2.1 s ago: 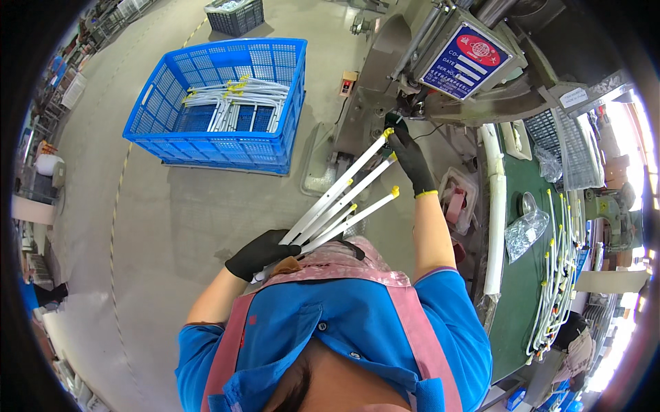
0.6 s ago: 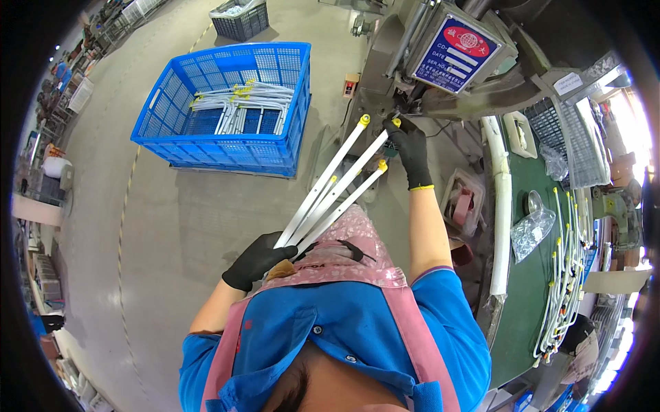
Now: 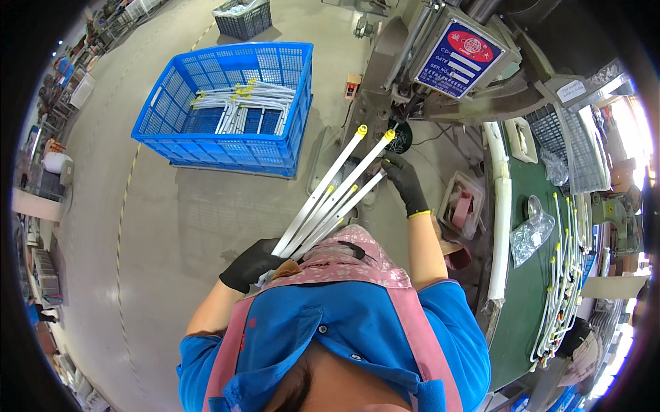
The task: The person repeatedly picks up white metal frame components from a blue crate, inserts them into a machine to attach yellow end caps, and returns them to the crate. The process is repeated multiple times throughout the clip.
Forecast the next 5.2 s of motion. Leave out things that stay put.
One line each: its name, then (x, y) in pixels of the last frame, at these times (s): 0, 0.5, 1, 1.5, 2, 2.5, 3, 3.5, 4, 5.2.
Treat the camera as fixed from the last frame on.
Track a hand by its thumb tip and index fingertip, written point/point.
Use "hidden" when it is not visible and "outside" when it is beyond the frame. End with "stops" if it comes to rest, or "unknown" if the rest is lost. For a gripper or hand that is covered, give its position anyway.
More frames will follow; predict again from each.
bundle of white U-shaped metal frames with yellow end caps: (330, 204) (333, 201) (322, 188) (317, 193) (312, 194) (313, 198) (314, 206) (307, 203) (316, 202) (335, 331)
left hand: (292, 261)/(300, 253) (291, 262)/(298, 256) (287, 258)/(293, 244) (293, 251)/(295, 243) (296, 248)/(297, 242) (296, 250)/(297, 243) (287, 257)/(292, 249) (283, 258)/(285, 252) (290, 258)/(292, 248) (354, 356)/(323, 331)
right hand: (386, 158)/(382, 155) (403, 154)/(396, 154) (398, 127)/(396, 126) (390, 126)/(393, 121) (389, 125)/(393, 120) (380, 116)/(381, 121) (379, 119)/(378, 122) (375, 125)/(373, 127) (391, 152)/(385, 151) (385, 308)/(361, 318)

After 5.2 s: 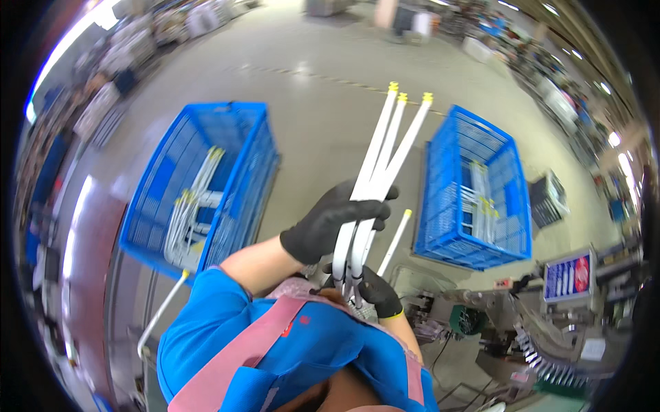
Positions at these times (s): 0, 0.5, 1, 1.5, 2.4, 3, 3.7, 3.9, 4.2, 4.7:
bundle of white U-shaped metal frames with yellow end caps: (361, 221) (210, 235) (140, 214) (169, 173) (219, 162) hidden hidden hidden hidden hidden
bundle of white U-shaped metal frames with yellow end caps: hidden hidden hidden hidden hidden hidden (459, 194) (459, 194) (457, 195) (476, 175)
left hand: (383, 208)/(394, 197) (148, 179)/(169, 165) (105, 203)/(112, 198) (145, 170)/(146, 172) (298, 186)/(299, 188) (389, 175)/(391, 173) (449, 190)/(446, 189) (447, 197)/(449, 186) (441, 194)/(446, 188) (465, 167)/(466, 170)
right hand: (355, 282)/(335, 265) (275, 269)/(271, 256) (189, 232)/(190, 227) (196, 181)/(196, 163) (374, 234)/(376, 239) (446, 235)/(449, 246) (459, 261)/(460, 278) (465, 255)/(466, 271) (464, 256)/(466, 269) (456, 260)/(459, 276)

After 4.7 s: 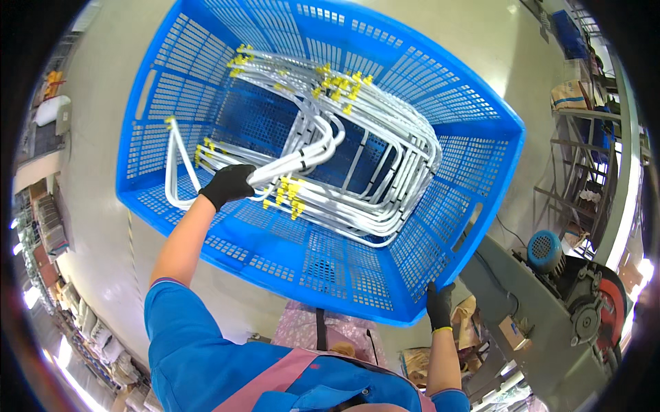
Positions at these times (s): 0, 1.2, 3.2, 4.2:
bundle of white U-shaped metal frames with yellow end caps: (270, 171) outside outside outside
left hand: (251, 194)/(255, 177) outside outside outside
right hand: (430, 284)/(451, 279) outside outside outside/(489, 408)

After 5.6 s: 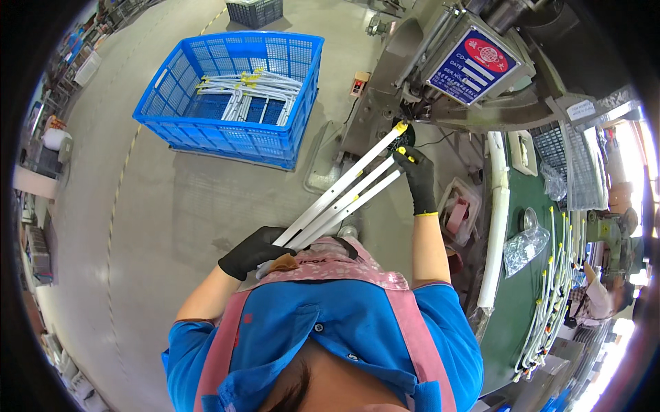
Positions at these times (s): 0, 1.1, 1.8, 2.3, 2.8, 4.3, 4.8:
bundle of white U-shaped metal frames with yellow end caps: (335, 204) (334, 198) (334, 198) (327, 190) (325, 190) (305, 200) (317, 194)
left hand: (291, 256)/(300, 240) (299, 253)/(304, 239) (300, 249)/(306, 239) (290, 249)/(294, 239) (296, 247)/(298, 239) (279, 251)/(283, 240) (292, 250)/(295, 237)
right hand: (397, 156)/(400, 149) (398, 133)/(402, 125) (404, 148)/(403, 140) (406, 134)/(405, 127) (398, 130)/(401, 124) (381, 122)/(379, 125) (381, 129)/(380, 132)

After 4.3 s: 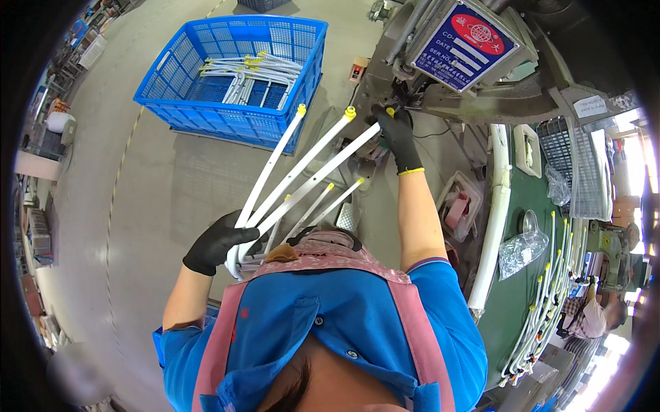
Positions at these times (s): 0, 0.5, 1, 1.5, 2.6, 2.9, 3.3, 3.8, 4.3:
bundle of white U-shaped metal frames with yellow end caps: (289, 185) (303, 180) (299, 173) (293, 166) (348, 177) (357, 182) (366, 173) (376, 181) (342, 190)
left hand: (257, 236)/(265, 225) (272, 236)/(278, 223) (268, 233)/(272, 217) (264, 225)/(270, 211) (276, 148)/(320, 117) (260, 170)/(306, 134) (235, 188)/(271, 156) (302, 204)/(303, 185) (323, 213)/(327, 203)
right hand: (374, 109)/(373, 112) (375, 116)/(375, 119) (424, 152)/(397, 136) (448, 169)/(406, 136) (390, 206)/(356, 209) (438, 185)/(413, 168) (465, 163)/(443, 138) (350, 171)/(341, 168) (326, 248)/(317, 238)

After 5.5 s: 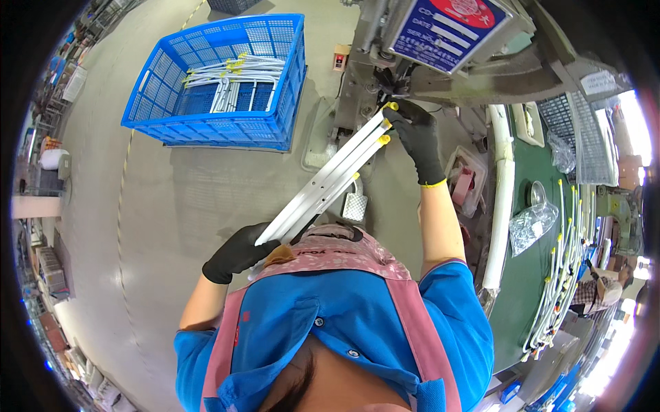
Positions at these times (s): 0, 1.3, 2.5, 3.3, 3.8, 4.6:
bundle of white U-shaped metal frames with yellow end caps: (325, 185) (301, 195) (318, 194) (317, 190) (307, 186) (310, 191)
right hand: (387, 114)/(391, 103) (390, 98)/(379, 91) (391, 150)/(391, 142) (388, 122)/(392, 120) (378, 104)/(384, 97) (380, 117)/(385, 110)

